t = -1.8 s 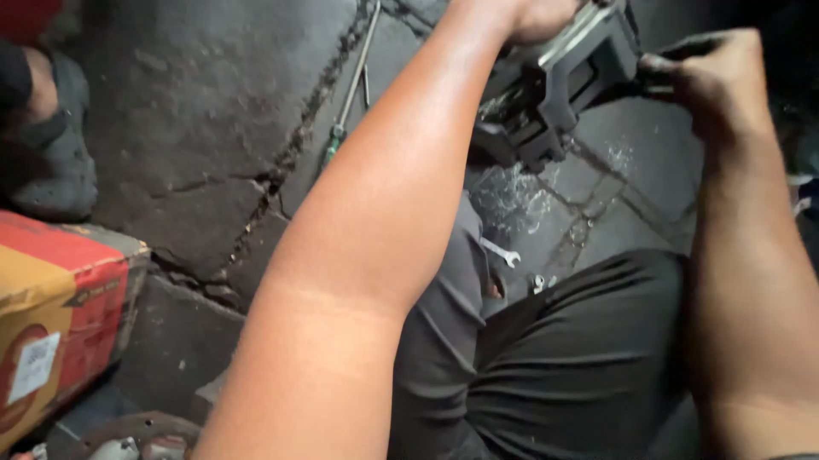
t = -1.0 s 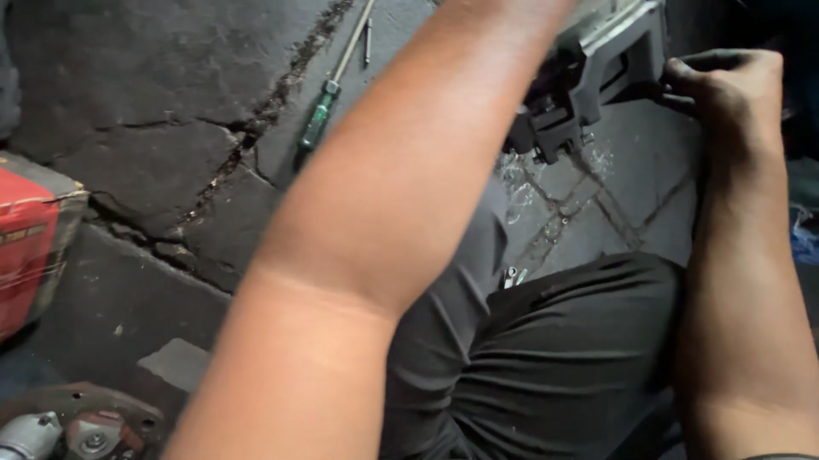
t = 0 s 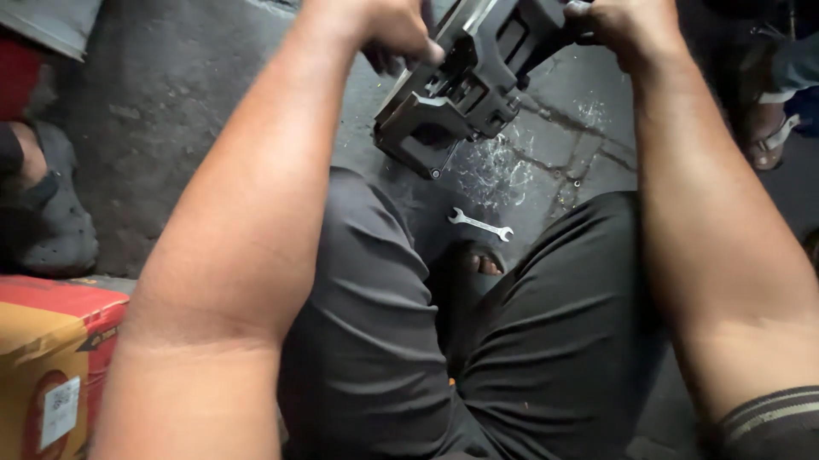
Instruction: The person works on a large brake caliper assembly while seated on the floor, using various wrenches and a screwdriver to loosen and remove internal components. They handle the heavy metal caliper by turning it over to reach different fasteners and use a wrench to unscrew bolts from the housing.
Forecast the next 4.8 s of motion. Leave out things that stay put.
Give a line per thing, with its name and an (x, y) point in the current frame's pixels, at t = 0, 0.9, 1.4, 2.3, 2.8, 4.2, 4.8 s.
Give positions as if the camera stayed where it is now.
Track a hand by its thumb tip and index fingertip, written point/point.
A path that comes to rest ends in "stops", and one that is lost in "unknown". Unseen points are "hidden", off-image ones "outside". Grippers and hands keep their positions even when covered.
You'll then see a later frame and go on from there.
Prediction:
large grey brake caliper assembly: (468, 74) (468, 59) (469, 44) (482, 76) (481, 77) (471, 78) (483, 54)
right hand: (573, 9)/(588, 16) outside/(551, 4) (525, 2)/outside (590, 30)/(588, 26) (581, 55)/(578, 21) (539, 61)/(559, 38) (566, 4)/outside

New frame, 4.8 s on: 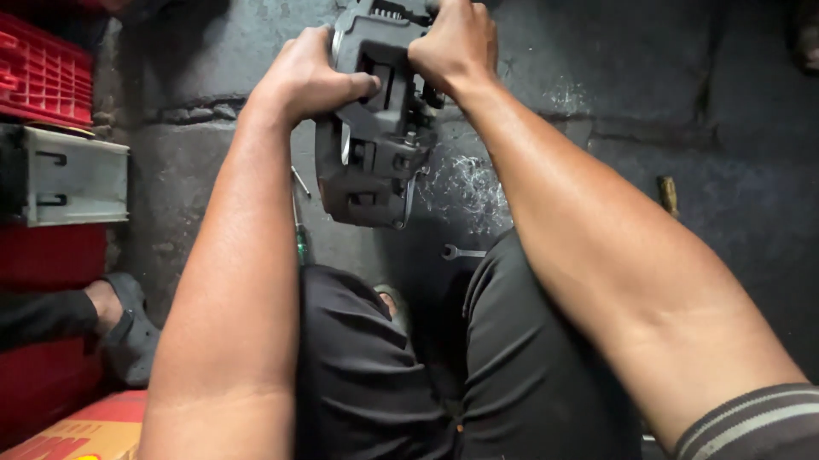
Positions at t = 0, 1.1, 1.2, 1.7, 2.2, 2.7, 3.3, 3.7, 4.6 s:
large grey brake caliper assembly: (374, 109) (364, 94) (366, 96) (365, 100) (361, 105) (360, 99) stops
left hand: (368, 88)/(345, 53) (307, 6)/(317, 37) (304, 2)/(318, 32) (302, 6)/(308, 31) (317, 10)/(309, 29) (324, 19)/(317, 44) (335, 26)/(323, 50) (319, 28)/(320, 66) (307, 21)/(300, 59)
right hand: (428, 34)/(421, 16) (373, 44)/(382, 5) (367, 41)/outside (367, 39)/(385, 3) unknown

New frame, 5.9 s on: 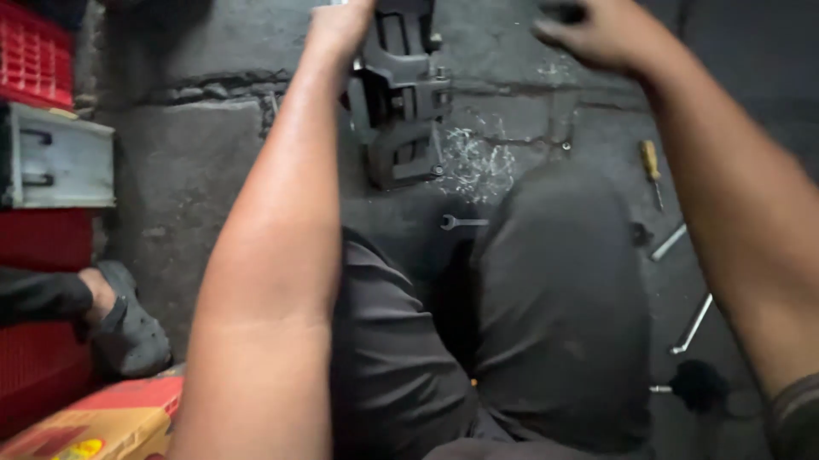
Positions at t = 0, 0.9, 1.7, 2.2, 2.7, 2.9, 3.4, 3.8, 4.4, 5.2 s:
large grey brake caliper assembly: (399, 79) hidden (351, 55) (377, 60) (380, 58) (376, 58) (373, 57) (377, 56) (380, 60) (385, 70)
long silver double-ended ring wrench: (695, 321) (695, 321) (738, 269) outside (395, 162) (396, 167) (374, 174) (375, 169) (374, 172) (345, 8)
right hand: (543, 36)/(553, 20) (635, 368)/(644, 372) (675, 307)/(669, 301) (725, 280)/(716, 253) (396, 154)/(402, 148) (394, 162)/(390, 165) (366, 157)/(368, 177) (364, 153)/(379, 121) (348, 196)/(368, 146) (345, 6)/(355, 12)

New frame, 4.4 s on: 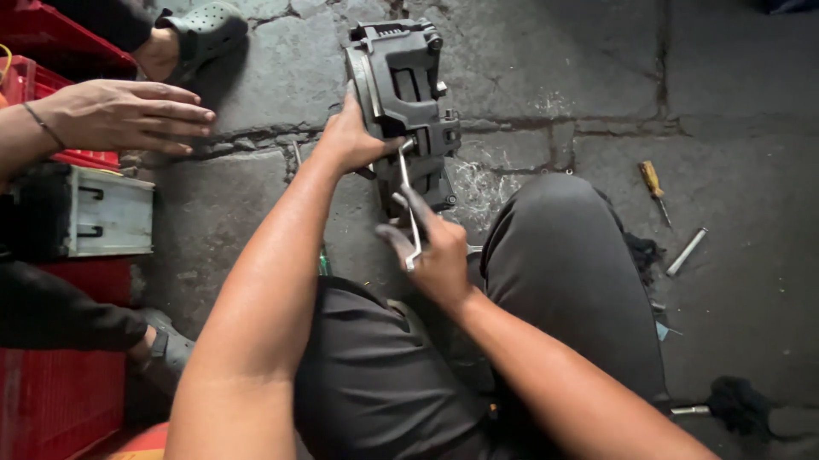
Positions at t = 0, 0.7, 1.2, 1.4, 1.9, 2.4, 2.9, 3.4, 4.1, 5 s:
large grey brake caliper assembly: (404, 118) (408, 125) (396, 110) (405, 116) (402, 111) (402, 131) (407, 125) (398, 112) (384, 88) (380, 88)
long silver double-ended ring wrench: (411, 204) (382, 80) (396, 164) (401, 199) (393, 169) (374, 89) (414, 68) (436, 93) (454, 113) (461, 102)
left hand: (403, 143)/(349, 74) (394, 144)/(361, 82) (390, 144)/(360, 79) (400, 146)/(368, 88) (395, 141)/(371, 90) (394, 151)/(370, 96) (395, 147)/(365, 84) (399, 140)/(359, 70) (335, 65)/(348, 80) (339, 65)/(336, 73)
right hand: (385, 227)/(402, 185) (381, 78)/(387, 82) (386, 158)/(397, 151) (394, 204)/(399, 179) (389, 155)/(402, 152) (370, 89)/(379, 91) (413, 45)/(412, 64) unknown

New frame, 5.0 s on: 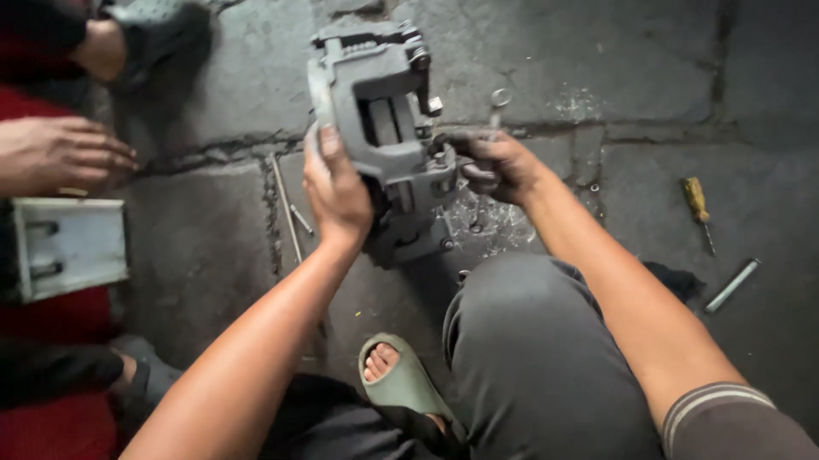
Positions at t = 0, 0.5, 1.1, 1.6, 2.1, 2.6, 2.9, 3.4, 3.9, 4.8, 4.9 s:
large grey brake caliper assembly: (384, 144) (387, 151) (388, 150) (394, 151) (392, 146) (405, 157) (416, 171) (390, 157) (415, 154) (402, 151) (403, 148)
long silver double-ended ring wrench: (489, 156) (476, 150) (535, 158) (588, 234) stops
left hand: (328, 128)/(329, 119) (335, 129)/(324, 121) (332, 130)/(322, 120) (336, 126)/(333, 122) (333, 131)/(340, 124) (345, 136)/(335, 124) (367, 133)/(360, 117) (337, 100)/(338, 124) (356, 106)/(355, 124) (352, 103)/(353, 111) (350, 102)/(353, 106)
right hand: (463, 146)/(444, 144) (464, 179)/(446, 148) (524, 169)/(528, 152) (472, 195)/(453, 138) (468, 199)/(446, 153) (462, 209)/(459, 177) (441, 253)/(437, 213) (482, 177)/(448, 163) (485, 145)/(457, 161) (470, 138)/(440, 161) (472, 137)/(439, 160)

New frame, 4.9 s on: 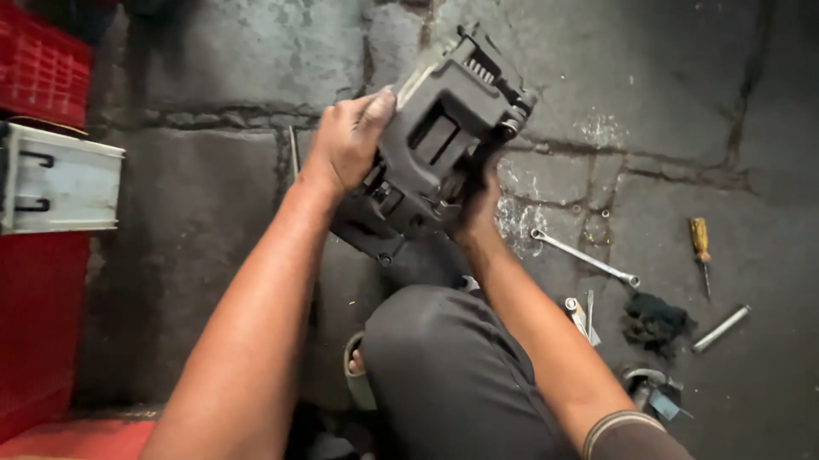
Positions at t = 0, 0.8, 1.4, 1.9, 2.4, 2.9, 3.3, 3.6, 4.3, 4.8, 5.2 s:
left hand: (387, 95)/(389, 97) (386, 95)/(391, 95) (391, 100)/(397, 100) (393, 101)/(398, 97) (392, 104)/(397, 102) (389, 106)/(395, 97) (390, 107)/(394, 101) (391, 104)/(385, 119) (385, 104)/(383, 125) (376, 106)/(378, 127) (390, 107)/(400, 90)
right hand: (499, 149)/(461, 165) (508, 146)/(474, 160) (510, 149)/(478, 162) (510, 152)/(478, 172) (506, 152)/(474, 154) (506, 155)/(473, 166) (487, 169)/(464, 172) (463, 178)/(461, 173) (493, 172)/(474, 163) (530, 114)/(520, 105) (545, 100)/(510, 88)

